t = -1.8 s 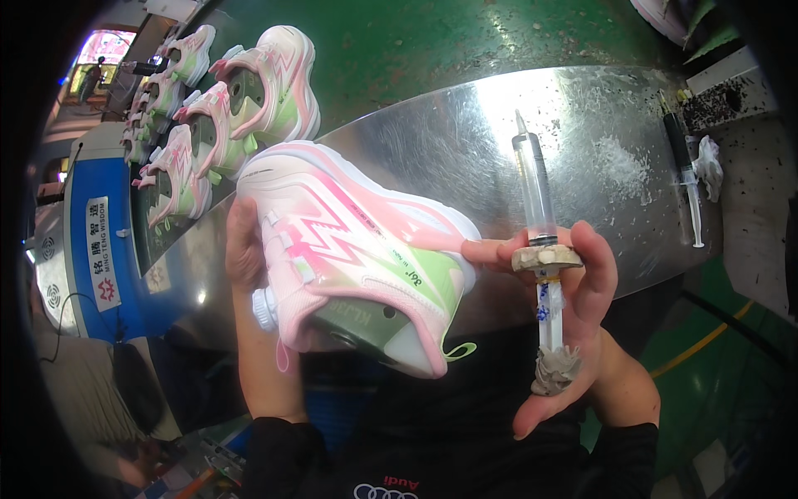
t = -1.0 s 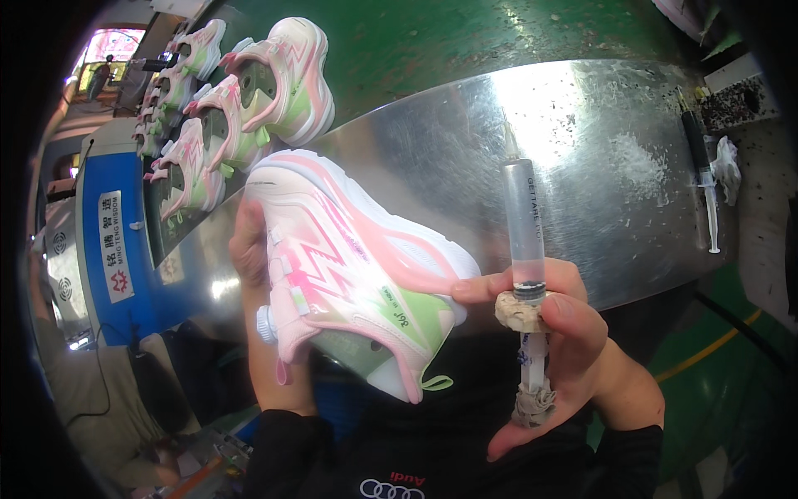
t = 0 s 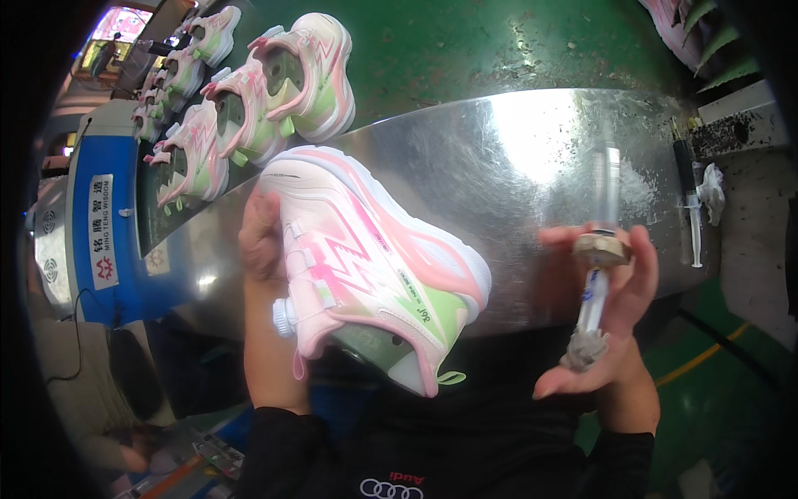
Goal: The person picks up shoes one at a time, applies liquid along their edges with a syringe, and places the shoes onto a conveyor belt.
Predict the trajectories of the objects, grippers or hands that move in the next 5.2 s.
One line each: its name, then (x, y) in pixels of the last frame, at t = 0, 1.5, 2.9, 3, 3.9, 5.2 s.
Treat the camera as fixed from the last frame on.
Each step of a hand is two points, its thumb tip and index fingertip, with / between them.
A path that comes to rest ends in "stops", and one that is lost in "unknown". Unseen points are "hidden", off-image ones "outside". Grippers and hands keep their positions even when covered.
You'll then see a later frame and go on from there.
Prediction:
clear syringe with taped grip: (601, 243) (612, 227) (623, 230) (623, 232) (630, 241) (610, 310)
pink and green sneaker: (368, 264) (358, 273) (362, 273) (356, 275) (395, 310) outside
pink and green sneaker: (308, 79) (308, 79) (308, 79) (308, 79) (308, 79) (300, 60)
left hand: (263, 191)/(309, 165) (262, 205)/(304, 159) (262, 226)/(287, 198) (258, 235)/(282, 209) (307, 365)/(337, 314) (308, 85)/(259, 47)
right hand: (537, 390)/(625, 224) (438, 301)/(419, 234) (609, 307)/(648, 238) (595, 321)/(643, 231) (581, 335)/(636, 239) (576, 395)/(607, 299)

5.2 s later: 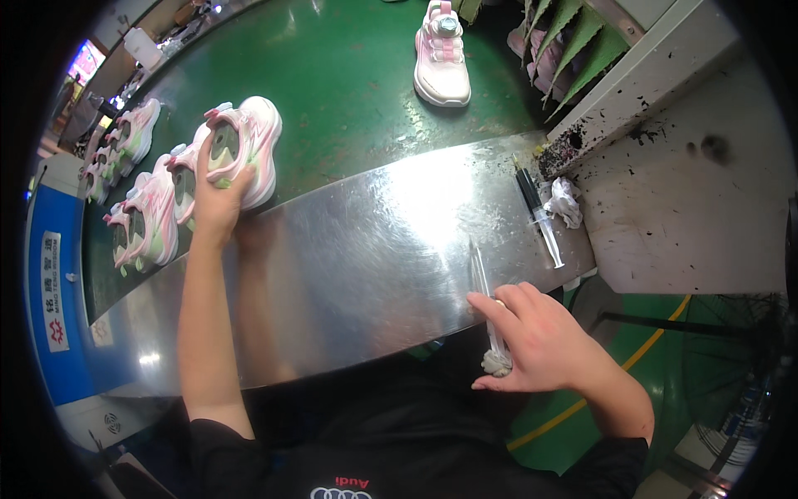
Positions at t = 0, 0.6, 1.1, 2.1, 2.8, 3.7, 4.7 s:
clear syringe with taped grip: (486, 306) (514, 303) (525, 306) (404, 354) (407, 367) (392, 370) (414, 422)
pink and green sneaker: (243, 150) (292, 264) (316, 271) hidden (294, 338) (271, 307) (270, 304)
left hand: (249, 171)/(214, 135) (241, 300)/(234, 249) (264, 219)/(278, 186) unknown
right hand: (484, 379)/(477, 295) (506, 393)/(515, 289) (600, 432)/(531, 275) (631, 458)/(364, 344) (593, 478)/(387, 360) (508, 477)/(399, 367) outside/(411, 421)

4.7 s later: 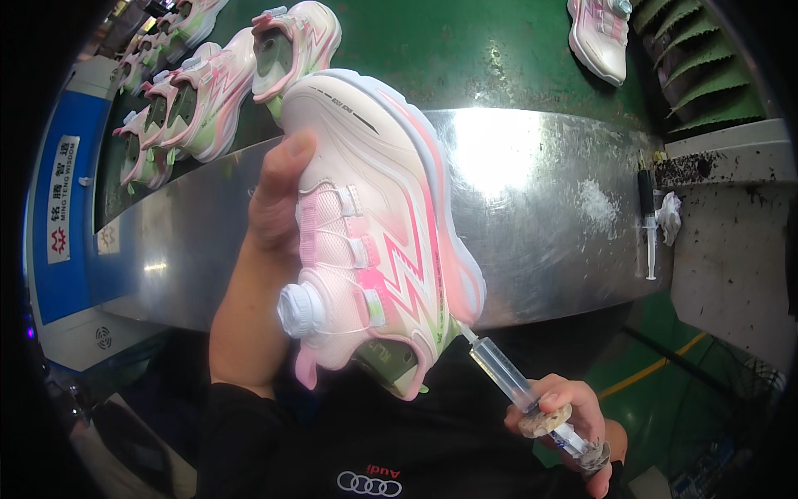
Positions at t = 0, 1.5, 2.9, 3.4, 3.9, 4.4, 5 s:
clear syringe with taped grip: (530, 402) (505, 356) (518, 441) (584, 472) (581, 453) (556, 437) (541, 428)
pink and green sneaker: (380, 231) (348, 262) (380, 309) (424, 294) (443, 282) (446, 263) (448, 251)
left hand: (293, 134)/(370, 117) (264, 285)/(266, 225) (375, 405)/(413, 345) (466, 390)/(499, 341) (505, 346)/(524, 306) (514, 347)/(537, 316) (521, 345)/(545, 313)
right hand: (604, 488)/(531, 402) (551, 458)/(501, 350) outside/(512, 436) outside/(586, 479) outside/(590, 473) outside/(545, 461) (486, 484)/(527, 447)

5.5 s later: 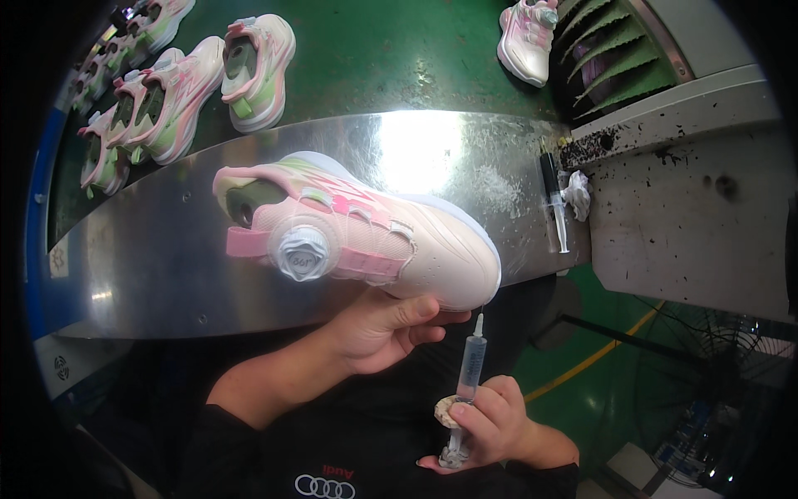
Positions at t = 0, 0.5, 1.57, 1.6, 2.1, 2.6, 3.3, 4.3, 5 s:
clear syringe with taped grip: (465, 393) (463, 390) (506, 215) (504, 216) (500, 219) (502, 227) (497, 233) (520, 260) (546, 310)
pink and green sneaker: (362, 233) (361, 233) (480, 32) (480, 32) (480, 32) (480, 32) (488, 33) (448, 34) (448, 34)
pink and green sneaker: (257, 72) (257, 72) (257, 72) (257, 72) (259, 62) (276, 203) (337, 220) (271, 206) (240, 273)
left hand: (430, 303)/(452, 277) (431, 298)/(453, 274) (411, 118)/(413, 119) (401, 126)/(402, 124) (265, 91)/(229, 50) (249, 319)/(208, 223) (478, 66)/(493, 67) (270, 121)/(265, 127) (245, 230)/(270, 142)
right hand: (426, 456)/(451, 407) (425, 449)/(451, 401) (446, 281)/(508, 209) (446, 282)/(508, 210) (442, 273)/(504, 209) (445, 290)/(504, 215) (451, 297)/(503, 220) (492, 343)/(534, 231) (665, 436)/(575, 280)

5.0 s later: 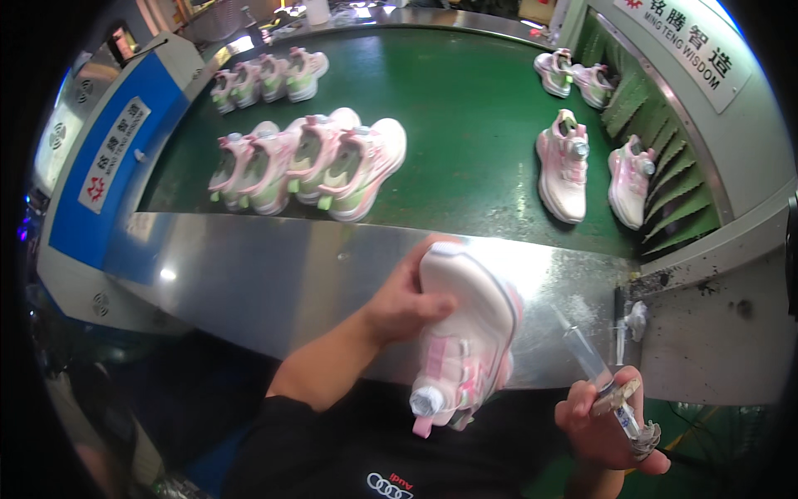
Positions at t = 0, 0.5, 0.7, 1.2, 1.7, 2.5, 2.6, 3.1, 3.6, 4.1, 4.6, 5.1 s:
clear syringe with taped grip: (605, 384) (576, 398) (574, 398) (574, 397) (568, 392) (539, 404) (537, 407) (531, 432) (527, 436) (515, 419) (495, 415) (488, 428)
pink and green sneaker: (465, 334) (467, 359) (469, 361) (467, 354) (460, 330) (468, 303) (469, 303) (486, 301) (511, 308) (442, 325) (394, 336) (387, 363)
left hand: (452, 307)/(462, 250) (459, 367)/(482, 296) (460, 371)/(485, 299) (455, 357)/(474, 284) (440, 320)/(454, 257) (416, 255)/(449, 241) (415, 252)/(447, 239) (408, 225)/(456, 233) (407, 222)/(442, 226) (329, 241)/(353, 250) (301, 314)/(315, 317) (336, 413)/(342, 369)
right hand: (663, 468)/(622, 369) (665, 465)/(602, 386) (665, 456)/(595, 380) (658, 467)/(595, 385) (643, 464)/(582, 379) (596, 474)/(553, 398) (594, 479)/(550, 403) (585, 498)/(543, 429) outside/(536, 432) (546, 496)/(514, 416) (511, 494)/(493, 410) outside/(486, 423)

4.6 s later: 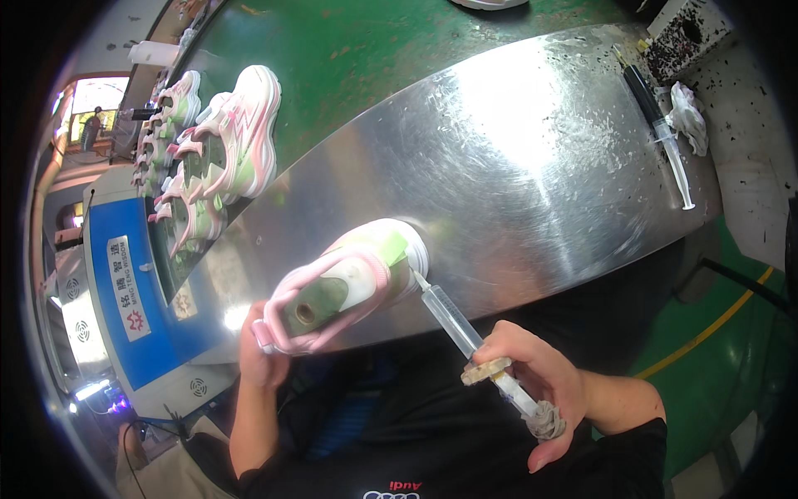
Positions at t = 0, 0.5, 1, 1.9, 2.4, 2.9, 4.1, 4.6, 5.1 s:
clear syringe with taped grip: (481, 357) (475, 379) (468, 432) (578, 495) (552, 473) (542, 440) (565, 221) (548, 229) (550, 224)
pink and green sneaker: (339, 287) (356, 315) (352, 321) (406, 295) (413, 286) (405, 267) (333, 277) outside outside
left hand: (257, 313)/(279, 304) (325, 392)/(333, 335) (381, 410)/(393, 339) (478, 367)/(498, 289) (482, 343)/(505, 283) (482, 342)/(517, 303) (342, 380)/(365, 284) (245, 223)/(227, 202) (235, 156)/(205, 133)
right hand: (524, 470)/(473, 352) (508, 490)/(465, 375) outside/(460, 424) outside outside (490, 496)/(513, 464) (512, 298)/(563, 208) (501, 301)/(555, 209) (496, 305)/(546, 213)

